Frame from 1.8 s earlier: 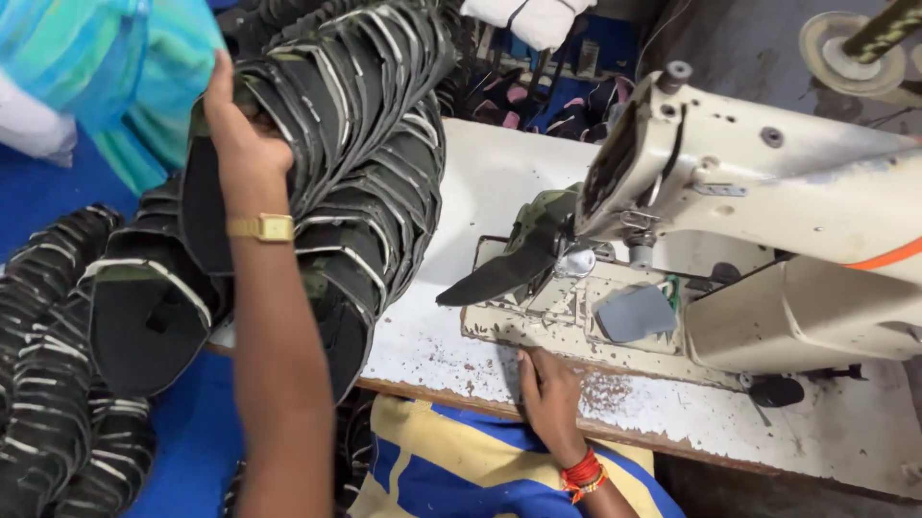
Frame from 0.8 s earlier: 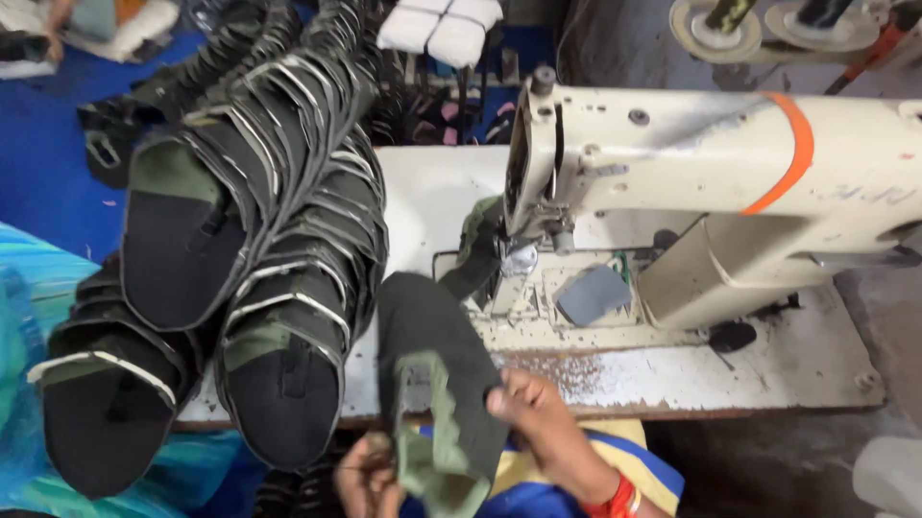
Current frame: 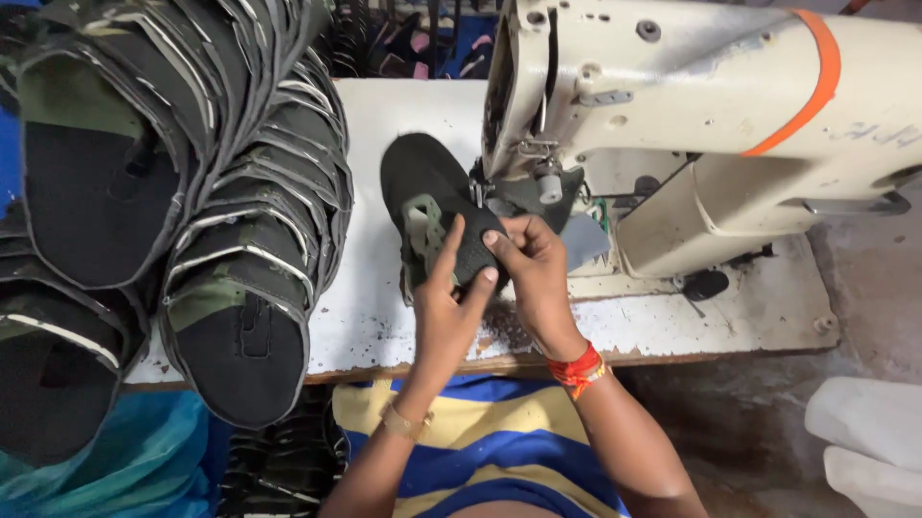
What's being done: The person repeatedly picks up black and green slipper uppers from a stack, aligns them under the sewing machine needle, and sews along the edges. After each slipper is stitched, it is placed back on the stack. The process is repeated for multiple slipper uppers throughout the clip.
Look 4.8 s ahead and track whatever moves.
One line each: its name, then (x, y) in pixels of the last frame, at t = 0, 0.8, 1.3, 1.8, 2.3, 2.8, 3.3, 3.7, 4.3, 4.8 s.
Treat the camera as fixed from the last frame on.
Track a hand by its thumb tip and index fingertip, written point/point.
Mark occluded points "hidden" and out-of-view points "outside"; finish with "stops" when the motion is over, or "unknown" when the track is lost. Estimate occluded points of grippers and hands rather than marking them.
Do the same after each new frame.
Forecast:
black and green slipper upper: (542, 196) (573, 172) (471, 118) hidden hidden hidden hidden hidden hidden hidden
black and green slipper upper: (438, 213) (457, 230) (463, 226) (451, 253) (445, 231) (442, 225) (439, 246) (463, 213) (445, 212) (445, 212)
black and green slipper upper: (98, 173) (98, 173) (98, 173) (98, 173) (98, 173) (98, 173) (98, 173) (98, 173) (118, 185) (32, 154)
left hand: (492, 272)/(461, 219) (461, 255)/(456, 205) (462, 255)/(456, 198) (455, 237)/(454, 188) (449, 172)/(434, 148) (423, 210)/(417, 179) (441, 200)/(411, 172) (472, 173)/(447, 116) (113, 33)/(147, 30) (178, 223)/(88, 151)
right hand: (492, 237)/(492, 231) (525, 193)/(517, 204) (574, 123)/(550, 125) (457, 323)/(450, 307) (460, 298)/(453, 270) (470, 242)/(478, 262) (475, 236)/(476, 259) (466, 288)/(468, 299) (467, 301)/(467, 307) (442, 327)/(428, 310)

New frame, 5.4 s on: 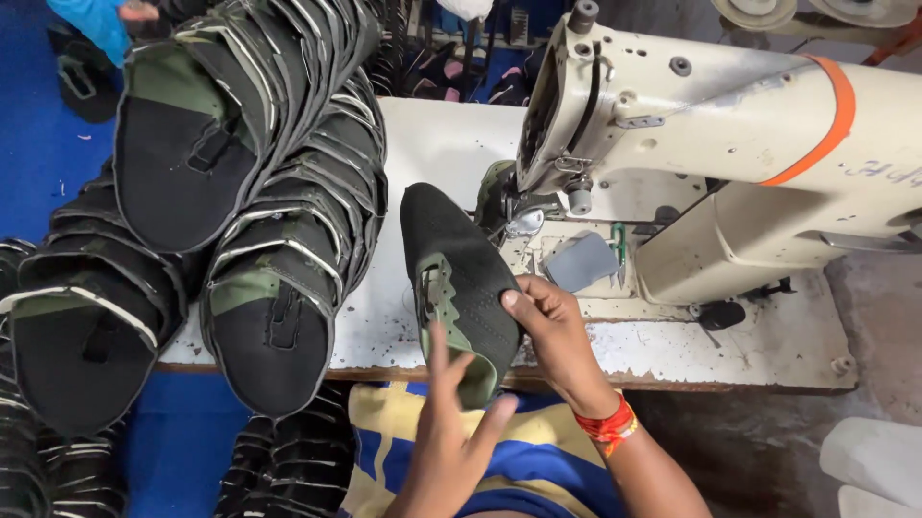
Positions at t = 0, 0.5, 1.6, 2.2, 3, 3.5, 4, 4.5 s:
black and green slipper upper: (494, 201) (494, 201) (505, 132) hidden hidden hidden hidden hidden
black and green slipper upper: (458, 288) (469, 225) (486, 231) (490, 229) (484, 250) (478, 230) (469, 264) (484, 210)
left hand: (509, 403)/(447, 335) (506, 288)/(479, 226) (485, 248)/(492, 201) (493, 265)/(486, 198) (484, 215)/(469, 178) (466, 162)/(458, 158) (475, 218)/(449, 190) (501, 176)/(484, 122)
right hand: (506, 298)/(493, 295) (511, 247)/(503, 249) (534, 166)/(530, 154) (624, 159)/(613, 161) (491, 319)/(479, 301) (495, 256)/(481, 249) (499, 250)/(507, 275) (495, 289)/(492, 305)

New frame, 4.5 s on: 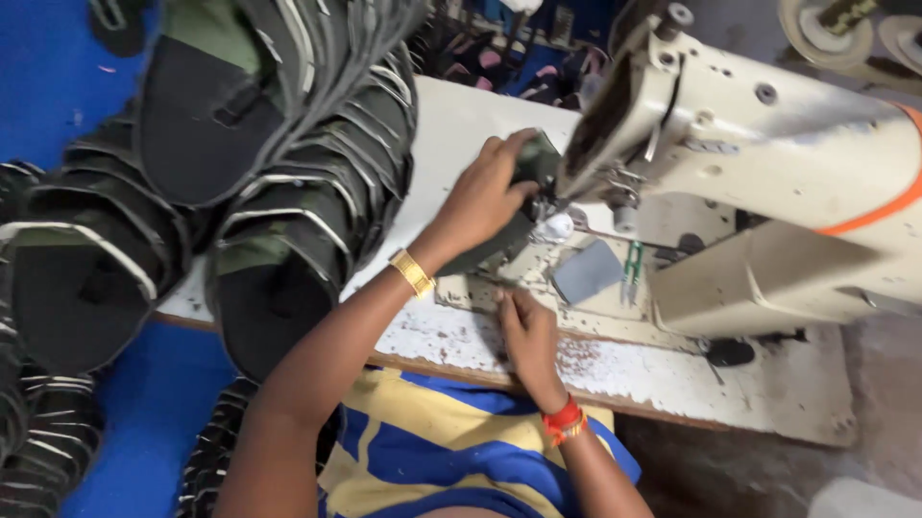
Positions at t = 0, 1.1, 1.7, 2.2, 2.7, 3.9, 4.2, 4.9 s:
black and green slipper upper: (511, 216) (524, 219) (524, 219) (524, 219) (537, 169) (552, 127) stops
black and green slipper upper: (209, 101) (426, 321) (518, 249) (517, 239) (506, 236) (503, 244) (503, 235) (499, 276)
left hand: (530, 183)/(523, 124) (381, 408)/(379, 363) (536, 309)/(517, 248) (497, 268)/(508, 218) (499, 255)/(513, 215) (513, 191)/(502, 148) (501, 171)/(491, 158) (496, 219)/(475, 186)
right hand: (502, 295)/(496, 309) (497, 360)/(466, 333) (544, 272)/(533, 275) (532, 246)/(524, 254) (617, 182)/(605, 177) (493, 310)/(488, 294) (515, 264)/(505, 256) (525, 262)/(525, 288)

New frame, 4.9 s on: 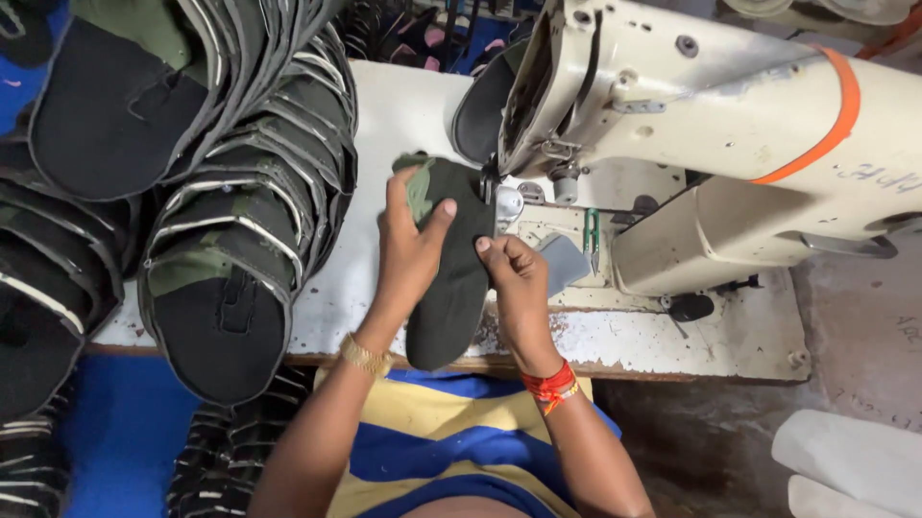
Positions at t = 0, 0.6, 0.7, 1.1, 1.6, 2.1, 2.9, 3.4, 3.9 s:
black and green slipper upper: (447, 259) (448, 199) (448, 199) (448, 199) (448, 199) (448, 199) (448, 199) (536, 175) hidden
black and green slipper upper: (115, 98) (115, 98) (102, 96) (95, 104) (359, 266) (432, 251) (465, 205) (464, 211) (453, 216)
left hand: (447, 200)/(420, 167) outside outside outside (339, 370)/(329, 320) (489, 342)/(415, 269) (465, 242)/(463, 188) (468, 224)/(476, 186) (444, 228)/(457, 188)
right hand: (483, 240)/(486, 266) (477, 299)/(477, 300) (474, 300)/(475, 299) (474, 300)/(478, 303) (456, 301)/(413, 284) (478, 279)/(473, 267) (491, 223)/(492, 213) (549, 175)/(562, 153) (563, 179)/(609, 148)

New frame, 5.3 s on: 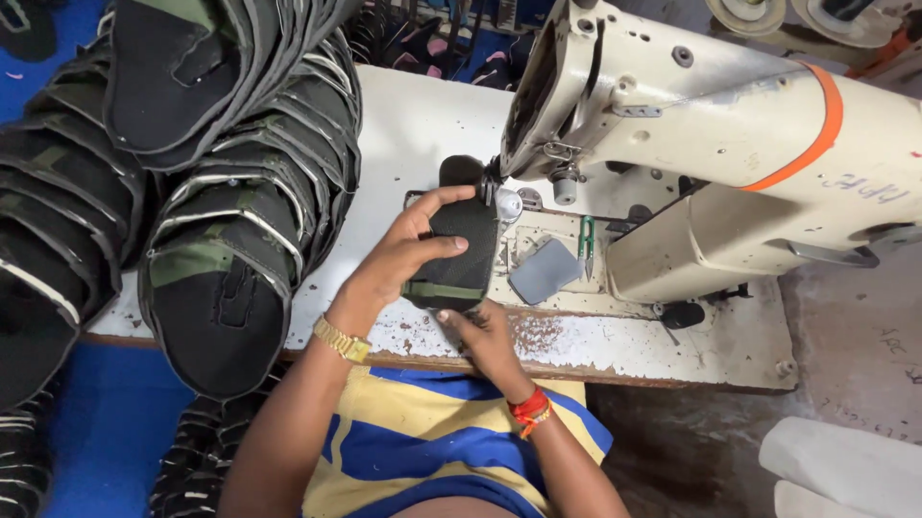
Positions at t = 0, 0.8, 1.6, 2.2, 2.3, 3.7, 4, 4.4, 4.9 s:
black and green slipper upper: (457, 242) (455, 229) (453, 263) (469, 210) (450, 227) stops
black and green slipper upper: (173, 60) (173, 60) (173, 60) (173, 60) (173, 60) (118, 120) (118, 174) (100, 172) (126, 153)
stack of nested slipper uppers: (259, 36) (259, 36) (259, 36) (259, 36) (259, 36) (185, 36) (179, 98) (186, 114) (186, 114)
left hand: (461, 246)/(472, 192) (435, 182)/(450, 170) (453, 205)/(438, 192) (503, 163)/(495, 121) (467, 146)/(443, 101) outside (302, 88)/outside (73, 20)/(90, 66) (91, 314)/(112, 256)
right hand: (444, 320)/(441, 313) (461, 266)/(452, 256) (476, 253)/(472, 274) (466, 289)/(460, 302) (458, 305)/(458, 306) (450, 321)/(454, 318) (452, 323)/(455, 319) (448, 311)/(455, 315) (431, 343)/(417, 316)

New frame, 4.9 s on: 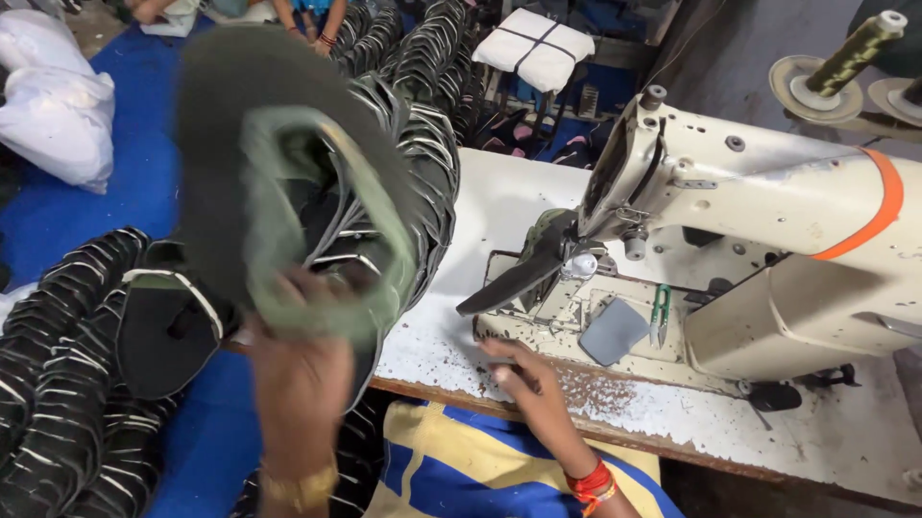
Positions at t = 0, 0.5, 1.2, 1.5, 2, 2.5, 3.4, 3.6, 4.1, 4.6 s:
black and green slipper upper: (527, 268) (527, 268) (527, 268) (527, 268) (664, 273) (576, 195) hidden hidden hidden hidden
black and green slipper upper: (292, 187) (490, 385) (546, 269) (543, 260) (543, 281) (545, 284) (535, 290) (531, 289) (525, 273) (528, 294)
left hand: (250, 303)/(268, 262) (423, 455)/(406, 424) (559, 319)/(550, 270) (543, 300)/(542, 254) (536, 296)/(544, 263) (544, 308)/(553, 274) (550, 254)/(545, 219) (542, 238)/(533, 204) (508, 209)/(518, 215) (538, 265)/(512, 221)
right hand: (497, 370)/(486, 345) (534, 403)/(517, 393) (569, 296)/(566, 288) (563, 287)/(565, 277) (602, 280)/(594, 283) (635, 223)/(620, 222) (523, 365)/(524, 335) (526, 353)/(521, 344) (549, 297)/(546, 310) (553, 296)/(553, 312)

